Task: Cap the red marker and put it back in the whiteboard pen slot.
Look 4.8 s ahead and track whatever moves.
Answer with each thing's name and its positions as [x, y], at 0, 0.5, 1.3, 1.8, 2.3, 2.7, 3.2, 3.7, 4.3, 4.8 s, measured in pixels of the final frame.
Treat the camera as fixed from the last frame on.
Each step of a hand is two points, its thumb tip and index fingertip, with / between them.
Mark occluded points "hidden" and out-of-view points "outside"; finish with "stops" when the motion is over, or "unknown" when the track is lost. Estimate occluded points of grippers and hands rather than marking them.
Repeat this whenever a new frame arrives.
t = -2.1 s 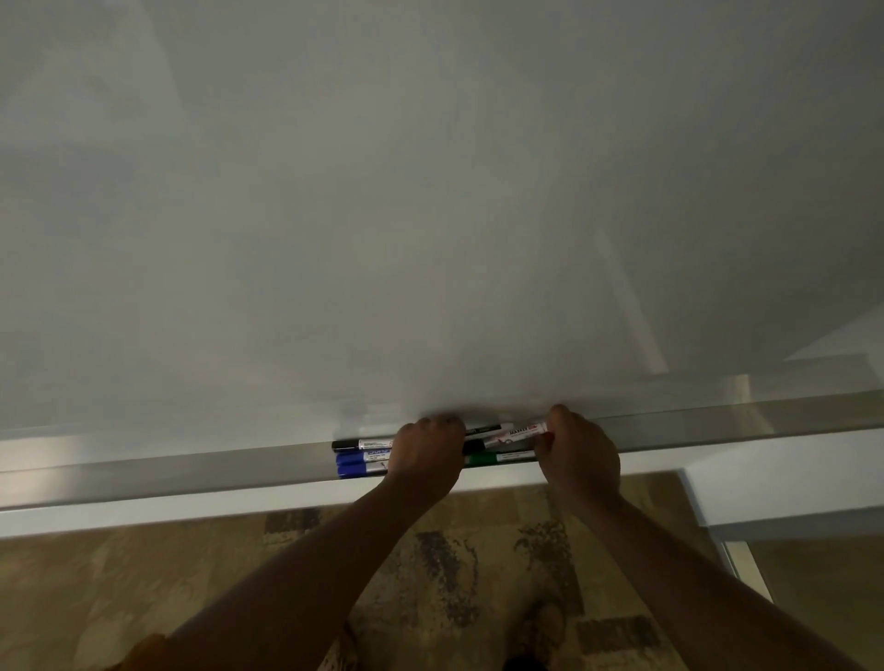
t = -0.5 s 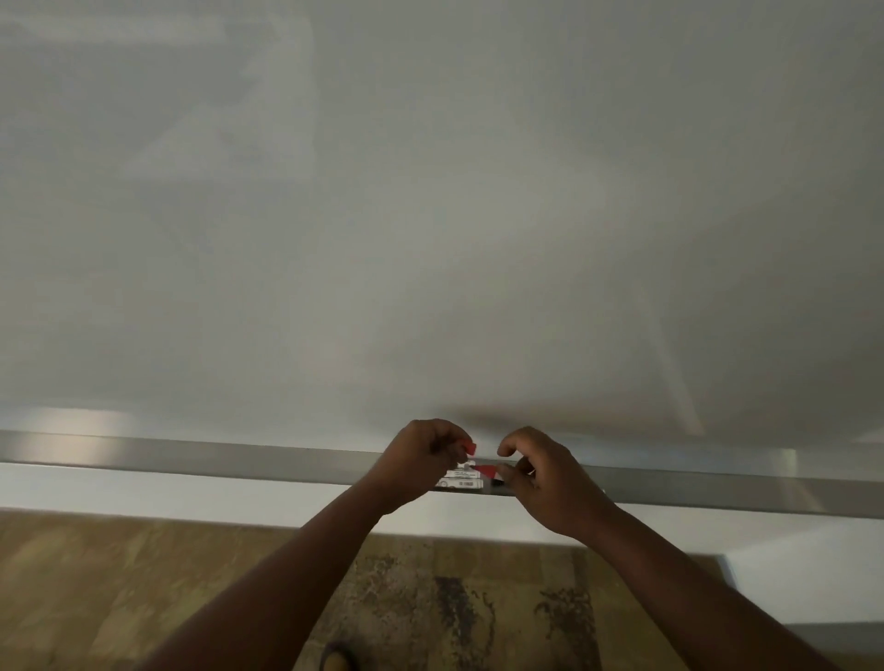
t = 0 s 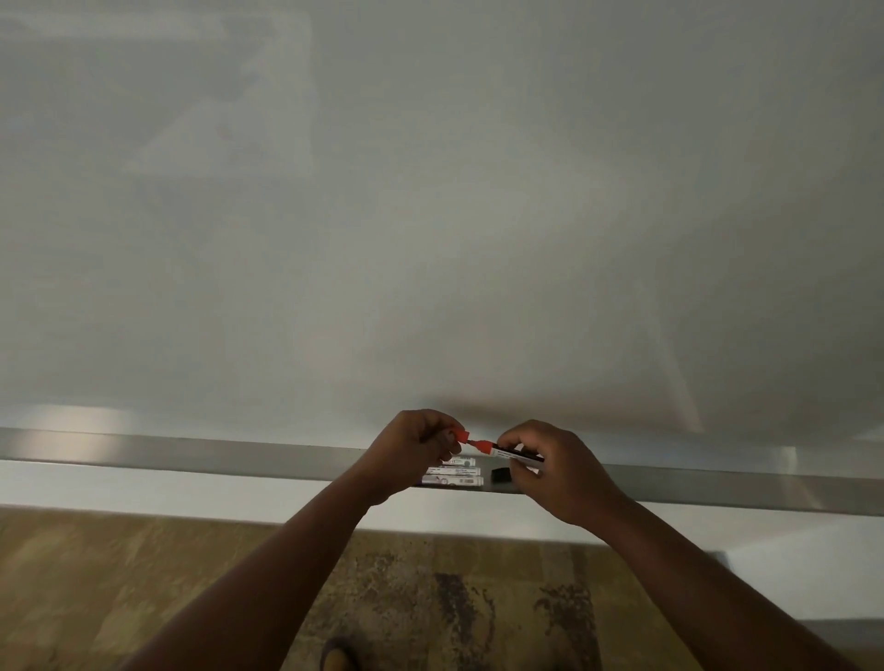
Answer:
red marker with black label: [514, 454] [506, 455] [503, 466] [524, 471] [557, 471] [567, 473] [567, 473] [571, 475] [564, 473] [561, 465]
red marker cap: [460, 434] [470, 446] [472, 459] [495, 469] [531, 470] [542, 472] [540, 471] [547, 474] [539, 474] [536, 460]
black-capped white marker: [506, 475] [506, 475] hidden hidden [513, 467] [541, 461] [539, 455] [532, 466] [556, 481] [561, 480]
left hand: [446, 432]/[464, 435] [463, 430]/[455, 462] [457, 446]/[451, 471] [470, 475]/[472, 478] [485, 480]/[492, 477] [510, 475]/[513, 468] [496, 472]/[507, 455] [495, 479]/[507, 465] [510, 485]/[520, 484] [520, 478]/[531, 476]
right hand: [511, 463]/[498, 447] [496, 460]/[488, 450] [498, 473]/[489, 460] [554, 477]/[541, 465] [605, 483]/[582, 471] [613, 487]/[595, 477] [614, 491]/[597, 476] [600, 486]/[597, 479] [601, 487]/[591, 476] [587, 480]/[583, 472]

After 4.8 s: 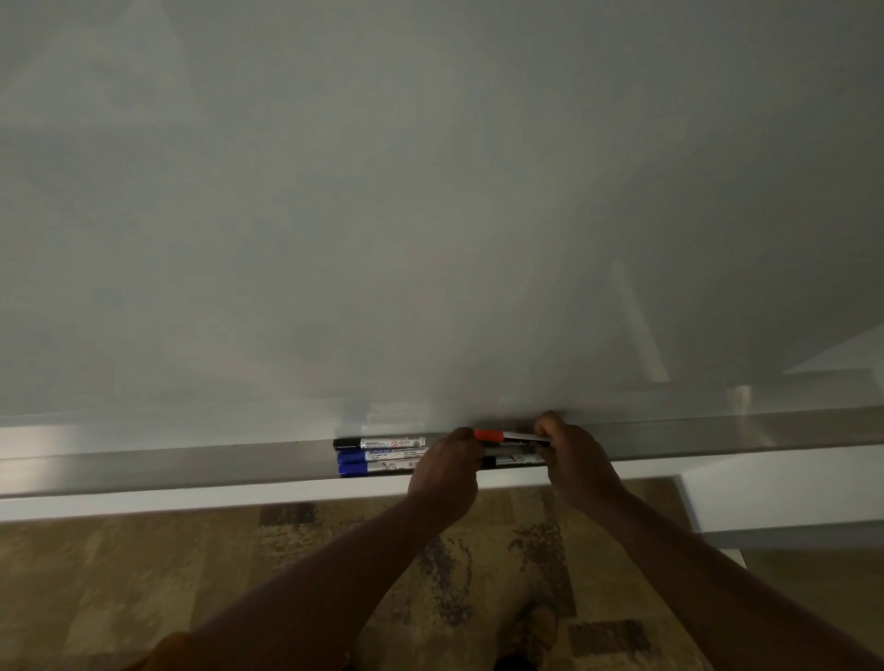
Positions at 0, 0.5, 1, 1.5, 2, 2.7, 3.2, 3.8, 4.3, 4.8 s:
red marker with black label: [515, 437] [516, 435] [516, 431] [534, 427] [510, 440] [516, 444] [511, 446] [423, 468] [398, 467] [395, 471]
red marker cap: [489, 434] [490, 433] [492, 422] [515, 412] [484, 432] [492, 437] [488, 444] [439, 453] [396, 460] [394, 465]
blue-capped white marker: [384, 466] [384, 466] [384, 466] [384, 466] [384, 466] [384, 466] [384, 466] [332, 478] [366, 476] [349, 473]
left hand: [472, 456]/[485, 452] [488, 462]/[487, 453] [462, 464]/[482, 449] [474, 449]/[487, 442] [486, 453]/[493, 448] [476, 453]/[480, 450] [472, 452]/[472, 447] [419, 470]/[428, 452] [354, 490]/[373, 476] [348, 479]/[355, 465]
right hand: [544, 449]/[538, 443] [543, 448]/[539, 442] [540, 446]/[539, 437] [539, 443]/[544, 440] [537, 453]/[540, 447] [546, 454]/[539, 444] [548, 455]/[541, 445] [446, 466]/[444, 447] [436, 464]/[415, 448] [431, 468]/[425, 454]

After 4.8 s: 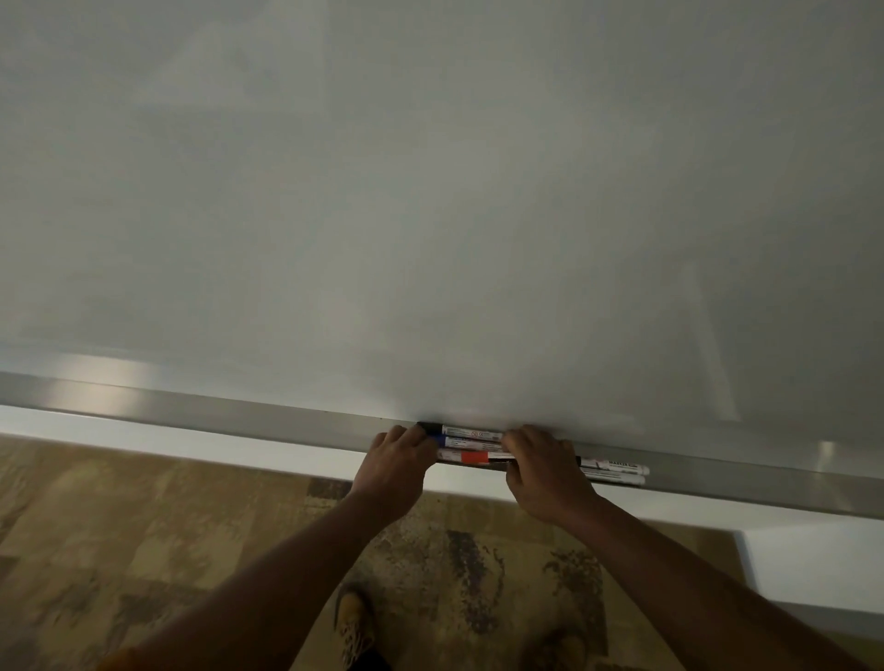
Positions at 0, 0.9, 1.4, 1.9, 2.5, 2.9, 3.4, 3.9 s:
red marker with black label: [500, 458] [502, 459] [501, 461] [501, 461] [501, 461] [515, 465] stops
black-capped white marker: [461, 432] [461, 432] [461, 432] [501, 446] [506, 453] stops
black-capped white marker: [604, 465] [604, 465] [604, 465] [604, 465] [604, 465] [620, 467] [638, 469] [641, 469]
blue-capped white marker: [441, 454] [422, 451] [452, 453] [437, 454] [449, 457] stops
blue-capped white marker: [463, 443] [463, 443] [461, 442] [433, 443] [450, 447] stops
left hand: [430, 461]/[438, 449] [409, 445]/[412, 439] [443, 461]/[443, 445] [425, 451]/[417, 436] [436, 459]/[440, 440] [439, 459]/[443, 437] [444, 456]/[450, 438] [446, 457]/[452, 435]
right hand: [511, 466]/[506, 451] [525, 473]/[518, 479] [501, 468]/[481, 444] [539, 480]/[519, 455] [541, 483]/[514, 456] [543, 476]/[528, 454] [559, 471]/[555, 460] [557, 470]/[556, 456]

